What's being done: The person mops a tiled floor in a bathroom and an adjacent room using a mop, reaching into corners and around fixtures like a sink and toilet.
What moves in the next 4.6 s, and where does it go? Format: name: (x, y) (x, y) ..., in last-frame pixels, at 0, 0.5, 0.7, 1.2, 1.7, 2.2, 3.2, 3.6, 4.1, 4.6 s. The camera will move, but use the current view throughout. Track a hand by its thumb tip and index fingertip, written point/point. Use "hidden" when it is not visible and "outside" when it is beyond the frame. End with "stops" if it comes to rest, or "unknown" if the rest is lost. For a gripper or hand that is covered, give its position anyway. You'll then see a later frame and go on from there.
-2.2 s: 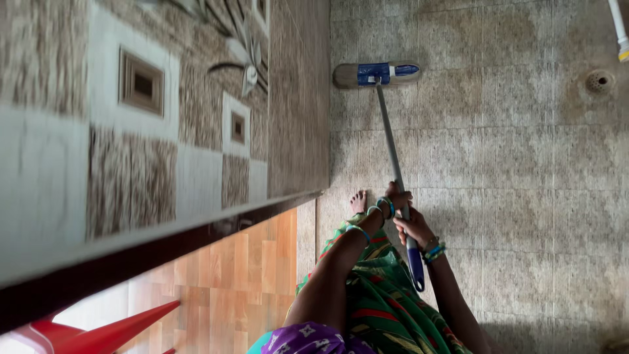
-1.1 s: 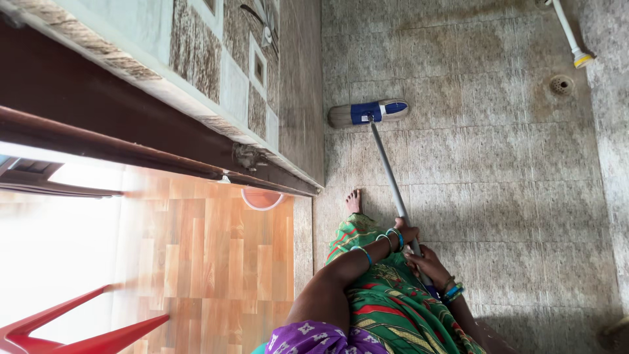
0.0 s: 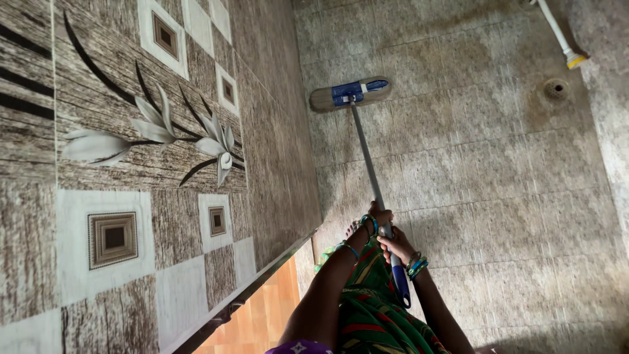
blue flat mop with grey handle: (369, 162) (377, 203) (389, 216) (394, 199) (389, 163) (393, 176) (406, 150) (383, 108) (402, 161) (416, 179)
left hand: (394, 212)/(381, 203) (405, 252)/(389, 241) (420, 282)/(399, 267) (421, 268)/(401, 250) (415, 216)/(400, 209) (413, 221)/(399, 210) (433, 181)/(429, 188) (407, 135)/(405, 141) (422, 202)/(415, 203) (438, 220)/(428, 216)
right hand: (377, 236)/(380, 234) (385, 282)/(388, 282) (400, 316)/(402, 309) (404, 296)/(405, 283) (398, 239)/(399, 234) (395, 247)/(398, 247) (418, 205)/(421, 209) (391, 159)/(397, 164) (405, 231)/(407, 228) (420, 243)/(420, 246)

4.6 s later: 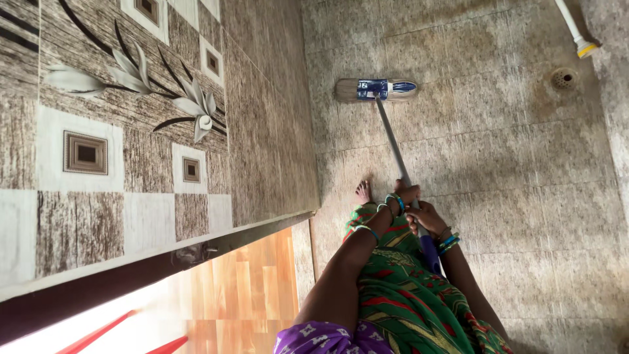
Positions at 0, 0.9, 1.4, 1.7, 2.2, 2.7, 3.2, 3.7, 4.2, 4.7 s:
blue flat mop with grey handle: (395, 149) (376, 104) (401, 141) (411, 144) (399, 119) (396, 99) (404, 132) (388, 132) (398, 111) (399, 83)
left hand: (421, 186)/(412, 185) (405, 140)/(396, 141) (437, 175)/(421, 174) (445, 186)/(428, 181) (429, 157)/(416, 154) (422, 136)/(408, 135) (440, 169)/(424, 168) (422, 164)/(411, 162) (433, 144)/(420, 145) (432, 110)/(419, 116)
right hand: (405, 208)/(405, 212) (392, 157)/(391, 156) (427, 195)/(427, 198) (434, 206)/(434, 207) (417, 182)/(420, 181) (409, 163)/(412, 161) (428, 191)/(427, 191) (404, 187)/(405, 189) (418, 160)/(421, 162) (421, 126)/(421, 128)

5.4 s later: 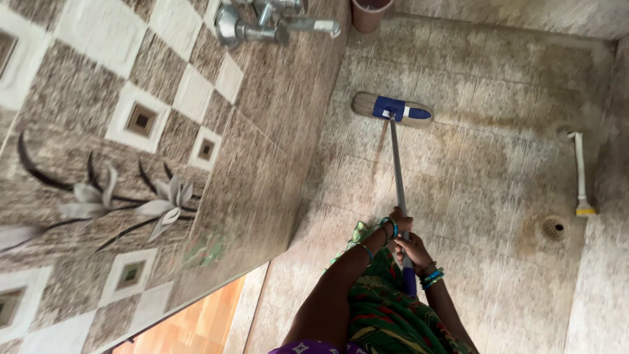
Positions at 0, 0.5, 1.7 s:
blue flat mop with grey handle: (398, 172) (378, 211) (393, 130)
left hand: (418, 218)/(400, 213) (399, 255)/(381, 248) (415, 163)/(407, 164)
right hand: (396, 235)/(396, 236) (380, 285)/(381, 285) (395, 182)/(398, 183)

